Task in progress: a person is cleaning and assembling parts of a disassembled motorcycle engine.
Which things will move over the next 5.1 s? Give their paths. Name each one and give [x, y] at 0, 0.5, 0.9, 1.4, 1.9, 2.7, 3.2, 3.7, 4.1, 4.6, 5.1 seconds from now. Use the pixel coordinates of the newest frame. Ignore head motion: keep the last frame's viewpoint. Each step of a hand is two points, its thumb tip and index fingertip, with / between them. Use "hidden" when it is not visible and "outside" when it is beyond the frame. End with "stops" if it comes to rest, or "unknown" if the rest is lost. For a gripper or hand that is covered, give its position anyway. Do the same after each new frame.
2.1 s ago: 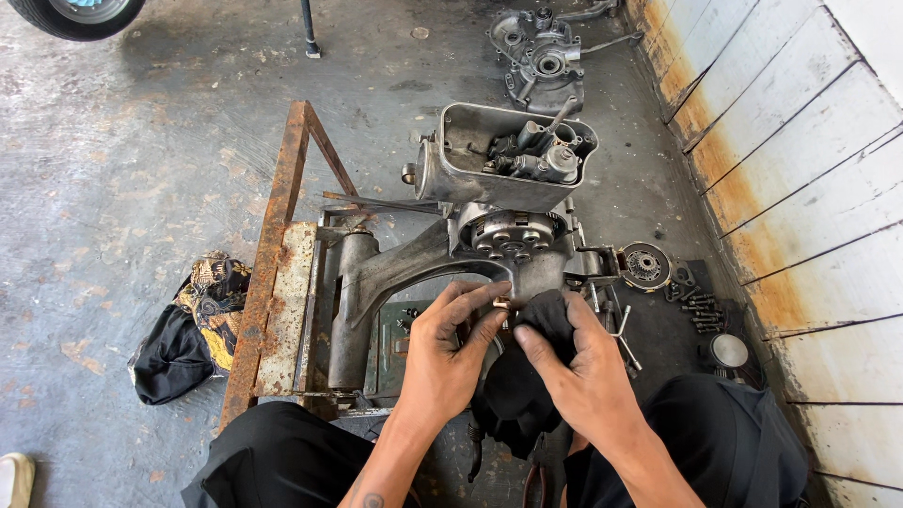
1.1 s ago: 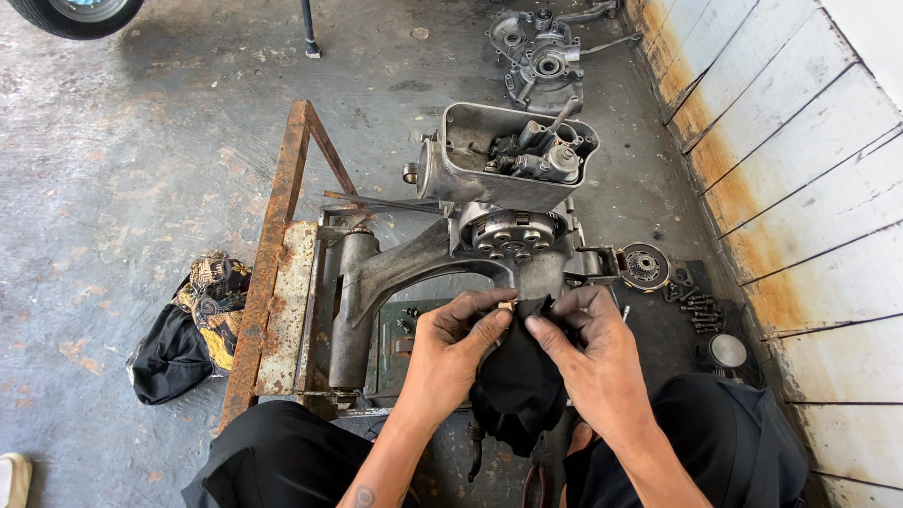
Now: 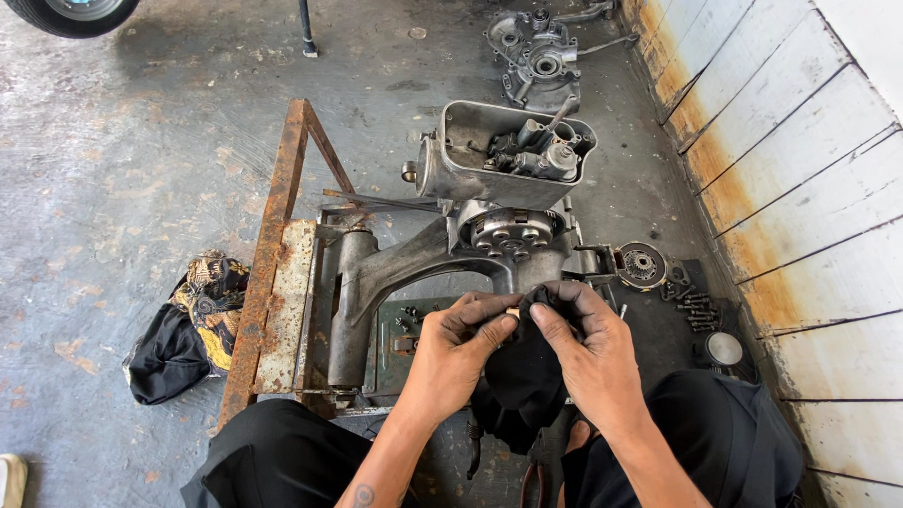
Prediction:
left hand: [512, 319]/[523, 302] [508, 318]/[519, 311] [512, 325]/[520, 314] [517, 328]/[525, 316] [509, 319]/[515, 306] [509, 322]/[515, 313] [501, 308]/[510, 287] [512, 318]/[519, 301] [519, 325]/[524, 301] [514, 328]/[525, 303] [519, 329]/[529, 308]
right hand: [538, 309]/[534, 291] [527, 318]/[525, 311] [531, 316]/[526, 306] [535, 314]/[530, 304] [528, 318]/[522, 311] [527, 320]/[521, 310] [546, 304]/[538, 296] [548, 307]/[542, 296] [537, 315]/[534, 303] [520, 326]/[528, 296] [535, 318]/[506, 319]

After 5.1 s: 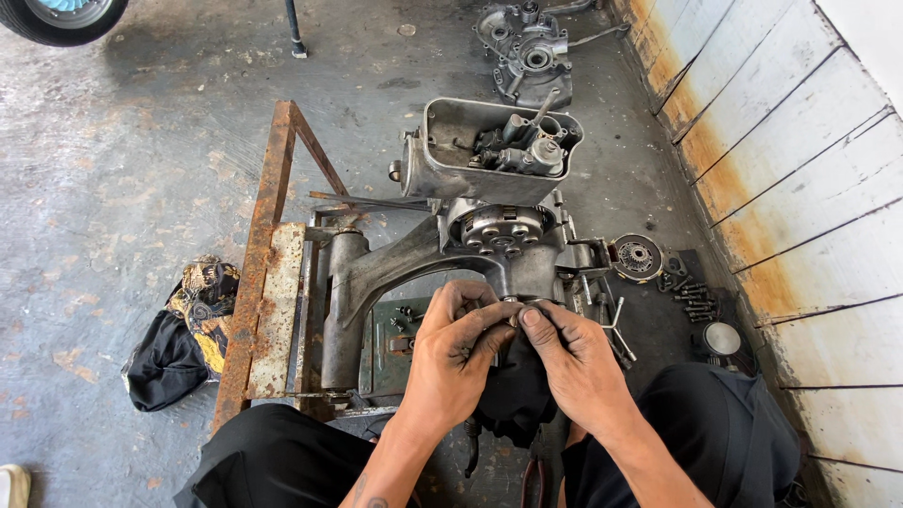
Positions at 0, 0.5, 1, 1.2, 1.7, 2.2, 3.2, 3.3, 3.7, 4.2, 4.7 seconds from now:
black cloth rag: [515, 389] [513, 390] [520, 373] [519, 376] [521, 379] [514, 380] [515, 375] [515, 373] [511, 373] [496, 381] [494, 364]
small brass plunger: [514, 320] [510, 314] [505, 306] [507, 308] [515, 316] [501, 303] [500, 300] [501, 301] [478, 293] [451, 284] [425, 273]
left hand: [509, 325]/[518, 303] [510, 324]/[516, 297] [509, 320]/[504, 286] [509, 318]/[503, 308] [514, 325]/[517, 313] [499, 313]/[498, 301] [494, 305]/[506, 289] [491, 304]/[506, 292] [476, 298]/[487, 303] [444, 286]/[460, 282] [416, 277]/[427, 269]
right hand: [525, 314]/[497, 315] [532, 304]/[507, 310] [534, 309]/[530, 283] [532, 306]/[532, 288] [533, 306]/[535, 280] [525, 312]/[531, 293] [535, 304]/[531, 281] [536, 301]/[531, 279] [522, 310]/[508, 294] [486, 366]/[487, 375] [515, 350]/[537, 374]

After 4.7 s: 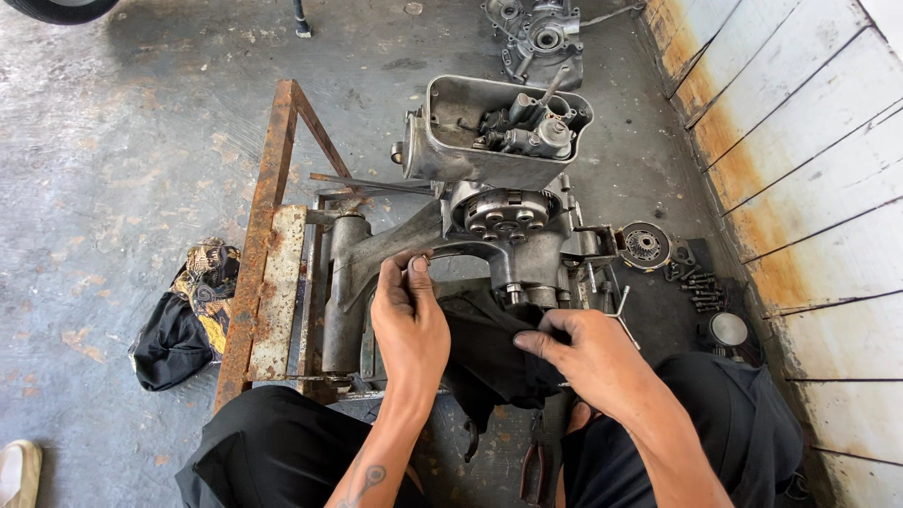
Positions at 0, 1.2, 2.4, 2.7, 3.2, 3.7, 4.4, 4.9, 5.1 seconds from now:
black cloth rag: [494, 353] [506, 372] [498, 375] [504, 373] stops
small brass plunger: [425, 260] [498, 299] [496, 300] [499, 299] [493, 294] [508, 303] [508, 303] [498, 291] [501, 297]
left hand: [416, 263]/[427, 256] [493, 298]/[510, 290] [491, 302]/[503, 298] [493, 303]/[506, 296] [477, 295]/[495, 285] [494, 301]/[510, 291] [500, 310]/[503, 295] [485, 300]/[494, 283] [485, 295]/[503, 283]
right hand: [516, 339]/[538, 363] [504, 324]/[525, 299] [504, 313]/[518, 294] [504, 318]/[520, 298] [498, 314]/[510, 298] [509, 316]/[534, 299] [516, 315]/[541, 296] [523, 314]/[540, 298] [520, 317]/[548, 297]

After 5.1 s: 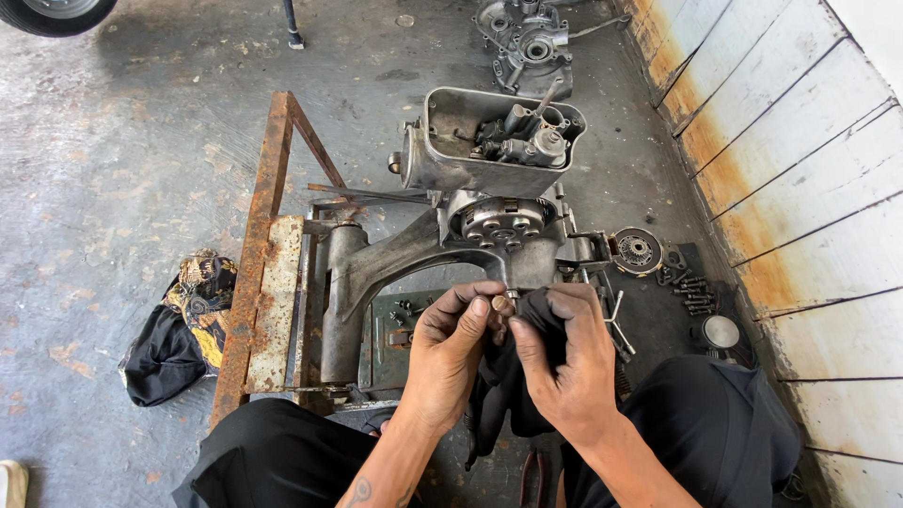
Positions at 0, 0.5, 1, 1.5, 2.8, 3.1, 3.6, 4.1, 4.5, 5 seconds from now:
black cloth rag: [508, 378] [501, 384] [507, 378] [505, 378] [524, 419] [535, 494] [490, 485] stops
small brass plunger: [499, 303] [502, 304] [504, 307] [497, 303] [468, 293] [471, 307] [478, 361] [469, 368] hidden hidden
left hand: [484, 302]/[501, 290] [491, 307]/[504, 297] [491, 305]/[509, 295] [488, 304]/[492, 280] [460, 289]/[469, 273] [466, 298]/[465, 298] [467, 355]/[477, 356] [463, 364]/[467, 357] [428, 365]/[401, 354] [426, 368]/[411, 350]
right hand: [519, 323]/[546, 303] [507, 330]/[513, 311] [516, 324]/[533, 299] [509, 322]/[529, 302] [501, 352]/[517, 387] [515, 470]/[533, 481] [508, 398]/[508, 370] [476, 384]/[475, 368] [485, 384]/[492, 375] [479, 376]/[484, 374]

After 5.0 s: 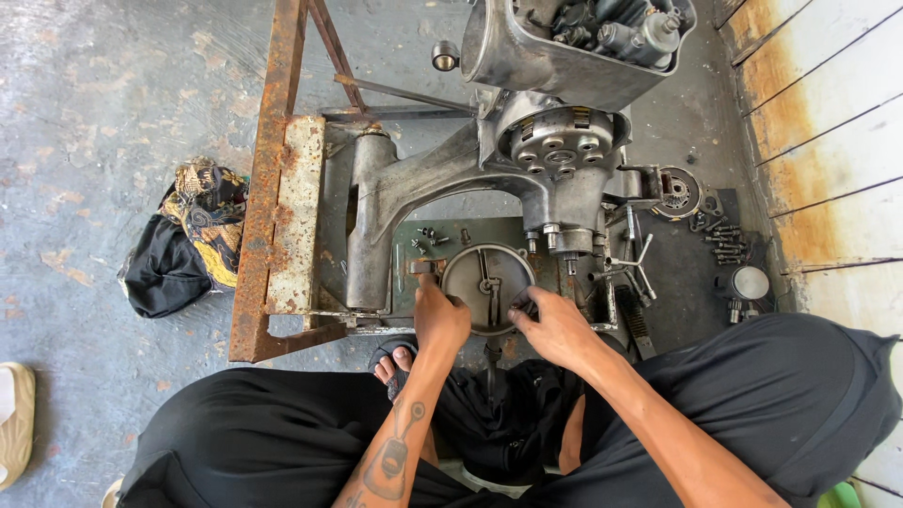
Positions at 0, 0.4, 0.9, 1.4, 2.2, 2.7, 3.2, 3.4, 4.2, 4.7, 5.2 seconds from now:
small brass plunger: hidden hidden [557, 295] [610, 253] [531, 264] [537, 269] [537, 271] [536, 272] [535, 260] [544, 266] [544, 266]
round metal clutch cover with lever: [488, 289] [507, 300] [503, 287] [556, 255] [537, 267] [540, 272] [542, 276] [542, 276] [538, 266] [549, 271] [549, 272]
left hand: [449, 299]/[433, 279] [471, 312]/[459, 295] [464, 267]/[471, 282] [509, 218]/[522, 219] [496, 237]/[507, 242] [501, 241]/[511, 263] [502, 243]/[509, 266] [502, 243]/[507, 267] [495, 234]/[472, 234] [518, 238]/[513, 268] [535, 252]/[530, 264]
right hand: [510, 312]/[513, 309] [532, 308]/[533, 306] [554, 306]/[554, 295] [612, 280]/[615, 244] [547, 276]/[547, 256] [548, 286]/[548, 264] [553, 288]/[546, 270] [554, 289]/[545, 272] [566, 263]/[624, 198] [542, 267]/[596, 221] [539, 265]/[593, 224]

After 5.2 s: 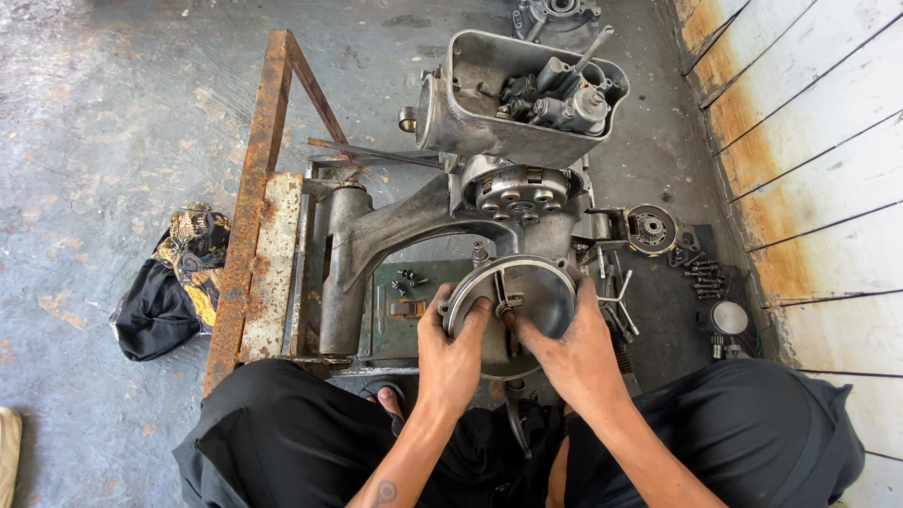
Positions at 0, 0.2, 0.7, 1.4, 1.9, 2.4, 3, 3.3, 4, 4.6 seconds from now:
small brass plunger: [504, 310] [503, 310] [486, 295] [496, 292] [499, 296] [499, 313] [498, 332] [495, 322] [500, 311] [498, 299]
round metal clutch cover with lever: [509, 316] [510, 316] [485, 299] [500, 297] [509, 302] [515, 307] [485, 295] [486, 296] [496, 300] [496, 301]
left hand: [493, 298]/[489, 309] [474, 282]/[484, 303] [458, 259]/[456, 275] [453, 289]/[462, 309] [463, 297]/[470, 308] [470, 300]/[475, 309] [451, 292]/[452, 294] [457, 279]/[468, 296] [454, 285]/[459, 306] [463, 280]/[468, 301]
right hand: [495, 311]/[550, 269] [499, 311]/[555, 265] [517, 308]/[525, 281] [503, 309]/[522, 290] [503, 311]/[521, 296] [506, 313]/[525, 302] [535, 290]/[524, 280] [511, 345]/[511, 315] [501, 328]/[497, 300] [505, 311]/[505, 295]

